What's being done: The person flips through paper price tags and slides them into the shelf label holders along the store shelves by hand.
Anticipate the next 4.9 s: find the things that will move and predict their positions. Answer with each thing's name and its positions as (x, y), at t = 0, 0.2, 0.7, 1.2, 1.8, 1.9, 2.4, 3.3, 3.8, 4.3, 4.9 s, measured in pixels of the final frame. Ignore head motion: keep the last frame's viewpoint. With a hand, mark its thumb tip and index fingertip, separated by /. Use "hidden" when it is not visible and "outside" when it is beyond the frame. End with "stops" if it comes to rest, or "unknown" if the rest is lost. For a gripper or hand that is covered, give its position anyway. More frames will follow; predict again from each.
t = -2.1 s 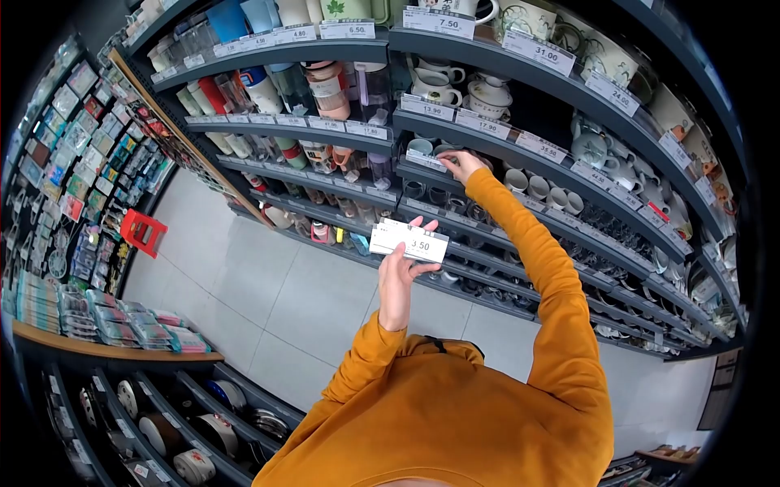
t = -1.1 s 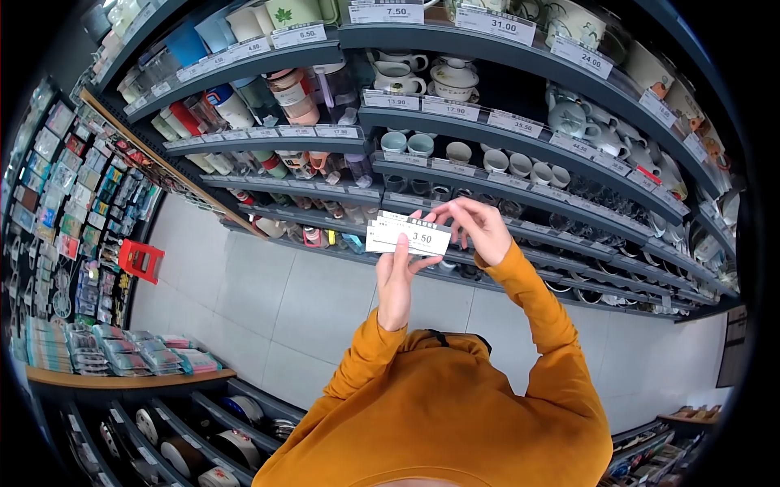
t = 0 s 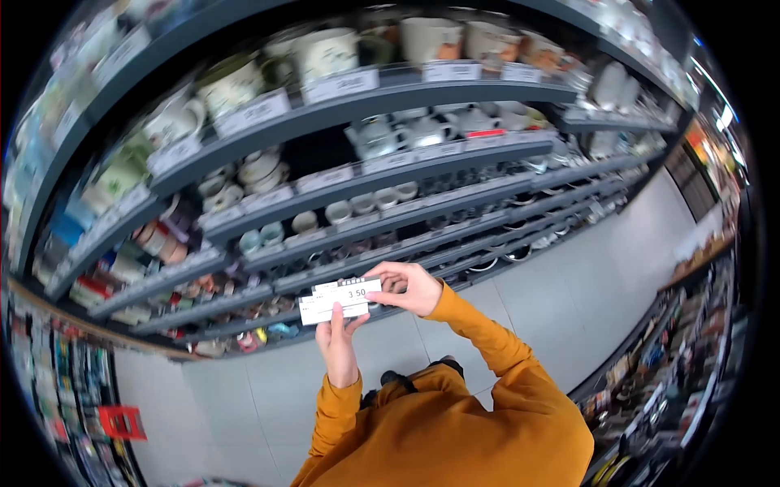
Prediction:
3.50 price tag: (347, 293) (427, 269) (604, 299) (636, 301) (650, 238) (645, 232) (653, 222) (668, 142) (661, 120) stops
4.50 price tag: (331, 312) (411, 287) (602, 300) (635, 296) (650, 232) (645, 227) (656, 223) (661, 189) (664, 160) (673, 156) (675, 156)
left hand: (336, 305)/(346, 293) (416, 284)/(428, 277) (606, 300)/(604, 301) (638, 297)/(634, 301) (651, 235)/(649, 238) (647, 229)/(645, 232) (658, 222)/(655, 223) (664, 191)/(659, 189) (666, 161)/(664, 163) (674, 156)/(672, 158) (677, 155)/(675, 158)
right hand: (374, 296)/(368, 279) (458, 276)/(453, 258) (621, 308)/(621, 294) (647, 305)/(648, 296) (657, 241)/(656, 235) (654, 234)/(652, 228) (662, 220)/(658, 215) (675, 144)/(673, 142) (668, 123)/(666, 120) stops

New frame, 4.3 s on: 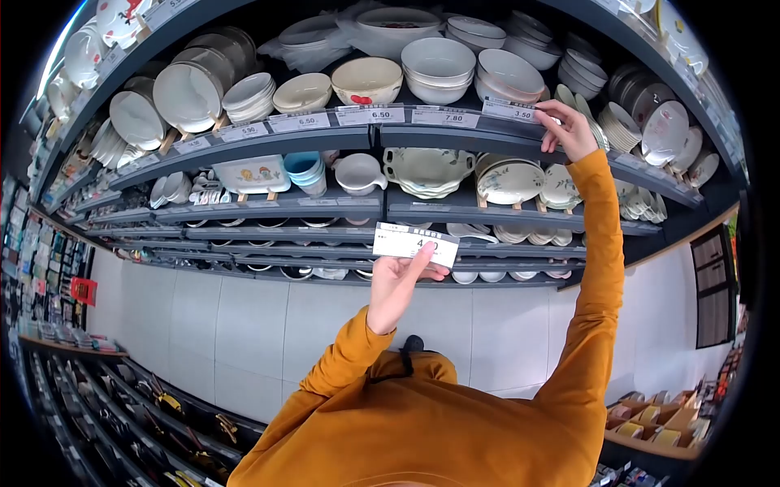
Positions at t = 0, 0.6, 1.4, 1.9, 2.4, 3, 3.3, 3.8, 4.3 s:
4.50 price tag: (416, 246) (438, 251) (429, 262) (398, 327) (353, 365) (583, 239) (619, 133) (605, 137) (618, 158)
left hand: (428, 246)/(441, 251) (450, 252)/(463, 255) (441, 265)/(454, 267) (405, 331)/(411, 328) (359, 368)/(367, 365) (441, 368)/(447, 361) (496, 364)/(500, 365) (505, 345)/(511, 346) (505, 349)/(505, 358)
right hand: (540, 115)/(534, 108) (548, 124)/(536, 117) (544, 123)/(533, 115) (435, 329)/(433, 317) (374, 374)/(379, 362) (604, 256)/(605, 242) (637, 150)/(635, 143) (628, 147)/(622, 140) (632, 183)/(628, 176)

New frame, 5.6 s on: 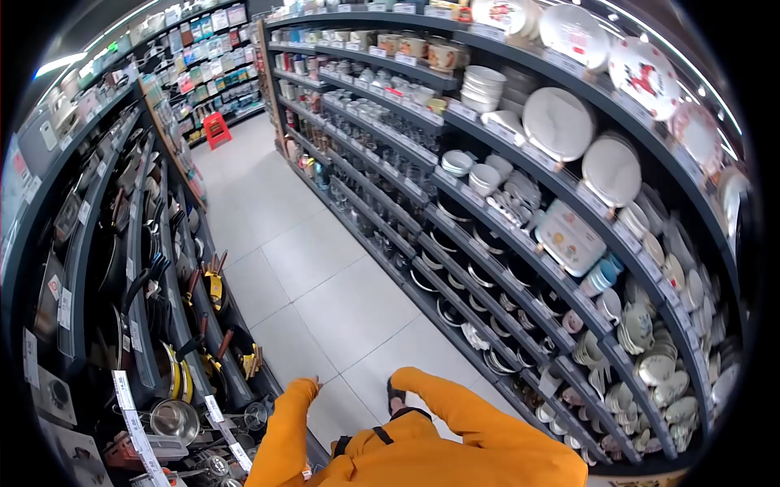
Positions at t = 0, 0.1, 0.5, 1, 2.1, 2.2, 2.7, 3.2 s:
left hand: (322, 385)/(315, 381) (310, 370)/(302, 366) (290, 302)/(287, 303) (272, 224)/(270, 232) (270, 183)/(270, 189) (263, 183)/(263, 189) (242, 191)/(243, 197) (247, 196)/(250, 202)
right hand: (393, 385)/(395, 383) (396, 368)/(398, 368) (385, 284)/(384, 277) (326, 222)/(336, 226) (288, 227)/(289, 228) (278, 237)/(280, 236) (249, 235)/(254, 239) (252, 230)/(252, 238)

